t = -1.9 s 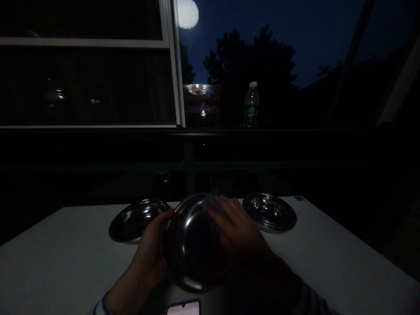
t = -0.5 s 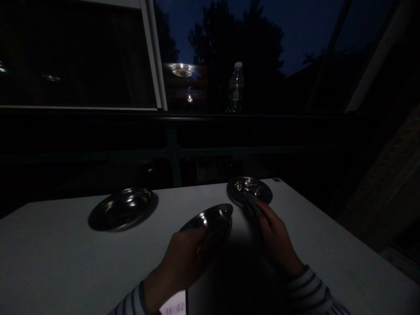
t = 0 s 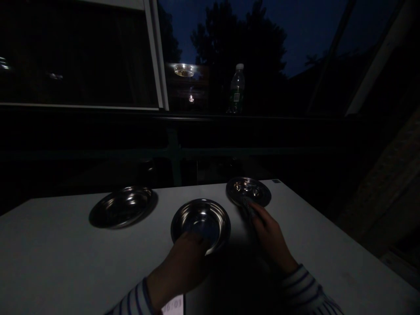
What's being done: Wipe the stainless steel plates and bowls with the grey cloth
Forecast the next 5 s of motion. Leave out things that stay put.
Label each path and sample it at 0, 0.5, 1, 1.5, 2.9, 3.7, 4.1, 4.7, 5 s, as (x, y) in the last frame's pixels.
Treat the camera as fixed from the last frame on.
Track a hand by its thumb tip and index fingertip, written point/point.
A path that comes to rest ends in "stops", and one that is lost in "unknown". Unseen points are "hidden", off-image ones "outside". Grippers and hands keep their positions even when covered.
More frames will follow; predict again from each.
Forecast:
stainless steel bowl: (201, 227) (196, 253) stops
grey cloth: (248, 219) (209, 207) (211, 209) (210, 201) (216, 210) (215, 216) (215, 209) (218, 215) (217, 217)
left hand: (212, 258)/(213, 254) (210, 199)/(213, 195) (201, 191)/(205, 197) (197, 189)/(200, 201) (210, 200)/(204, 195) (180, 186)/(177, 186) (183, 198)/(182, 196) (194, 197)/(191, 204) (210, 222)/(210, 208)
right hand: (252, 216)/(246, 202) (216, 218)/(210, 192) (227, 199)/(222, 187) (225, 197)/(214, 196) (223, 195)/(221, 181) (251, 187)/(241, 174) (258, 186)/(248, 182) (256, 176)/(252, 176) (252, 174)/(246, 168)

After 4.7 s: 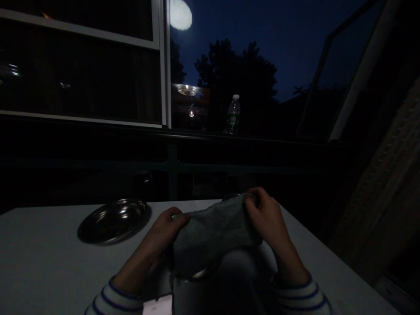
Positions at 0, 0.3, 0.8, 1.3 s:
grey cloth: (213, 233) (213, 235) (195, 232) (202, 239)
left hand: (191, 213)/(187, 219) (205, 239)/(206, 225) (186, 204)/(198, 208) (200, 225)/(206, 218)
right hand: (250, 195)/(246, 194) (246, 193)/(241, 187) (214, 241)/(205, 238) (218, 225)/(217, 196)

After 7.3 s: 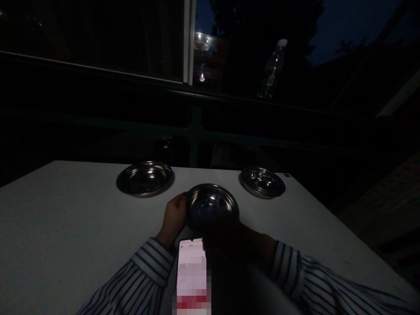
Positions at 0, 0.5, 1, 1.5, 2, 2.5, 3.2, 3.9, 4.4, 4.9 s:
stainless steel bowl: (213, 208) (213, 211) (212, 212) (214, 218) (214, 211) (217, 205) (208, 213) (215, 209) (214, 207) hidden
grey cloth: hidden hidden (234, 206) (209, 196) (231, 212) (211, 200) (199, 193) (245, 229) (220, 231) (192, 221)
left hand: (187, 196)/(190, 193) (188, 196)/(192, 194) (192, 197)/(196, 195) (193, 197)/(199, 195) (190, 195)/(196, 195) (190, 196)/(195, 196) (190, 196)/(196, 197) stops

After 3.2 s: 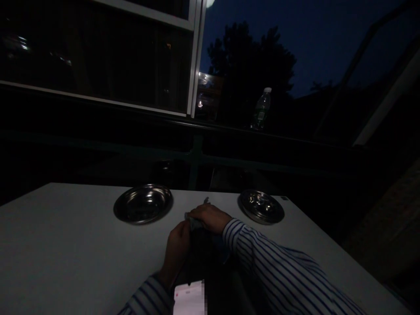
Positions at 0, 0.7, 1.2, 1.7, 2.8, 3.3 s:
stainless steel bowl: (210, 242) (217, 238) (216, 236) hidden (219, 239) (221, 240)
grey cloth: (200, 220) (250, 262) (222, 266) (193, 253) (259, 232) (275, 284)
right hand: (199, 220)/(190, 216) (233, 272)/(224, 268) (226, 277)/(221, 275) (195, 237)/(196, 241) (263, 219)/(258, 214) (285, 267)/(274, 259)

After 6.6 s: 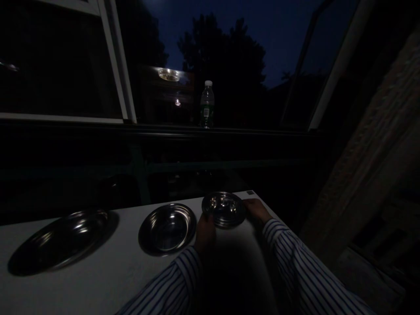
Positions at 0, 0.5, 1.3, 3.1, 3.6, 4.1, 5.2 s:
shallow stainless steel dish: (224, 209) (218, 191) (168, 212) (172, 227) (208, 209) (218, 209) (219, 212)
left hand: (211, 214)/(212, 211) (199, 195)/(202, 192) (142, 220)/(152, 215) (149, 230)/(151, 233) (191, 209)/(192, 214) (204, 208)/(204, 215) (195, 210)/(193, 216)
right hand: (241, 202)/(236, 207) (241, 185)/(235, 188) (196, 204)/(191, 210) (197, 219)/(195, 224) (227, 202)/(226, 206) (237, 206)/(233, 208) (245, 207)/(241, 209)

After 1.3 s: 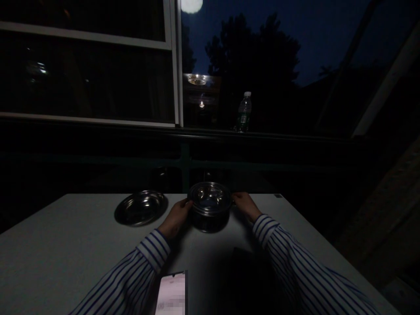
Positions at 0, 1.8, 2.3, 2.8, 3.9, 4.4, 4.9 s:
grey cloth: (251, 273) (251, 273) (251, 273) hidden hidden (255, 282) (241, 267)
shallow stainless steel dish: (210, 199) (211, 212) (240, 202) (248, 204) stops
left hand: (193, 201)/(199, 199) (194, 211)/(195, 213) (226, 200)/(226, 204) (236, 201)/(236, 207) (229, 201)/(227, 206) (179, 231)/(179, 233) (155, 291)/(157, 284)
right hand: (231, 196)/(226, 201) (230, 209)/(228, 213) (257, 199)/(256, 203) (266, 204)/(262, 205) (274, 205)/(270, 207) (264, 265)/(259, 246) (249, 249)/(245, 238)

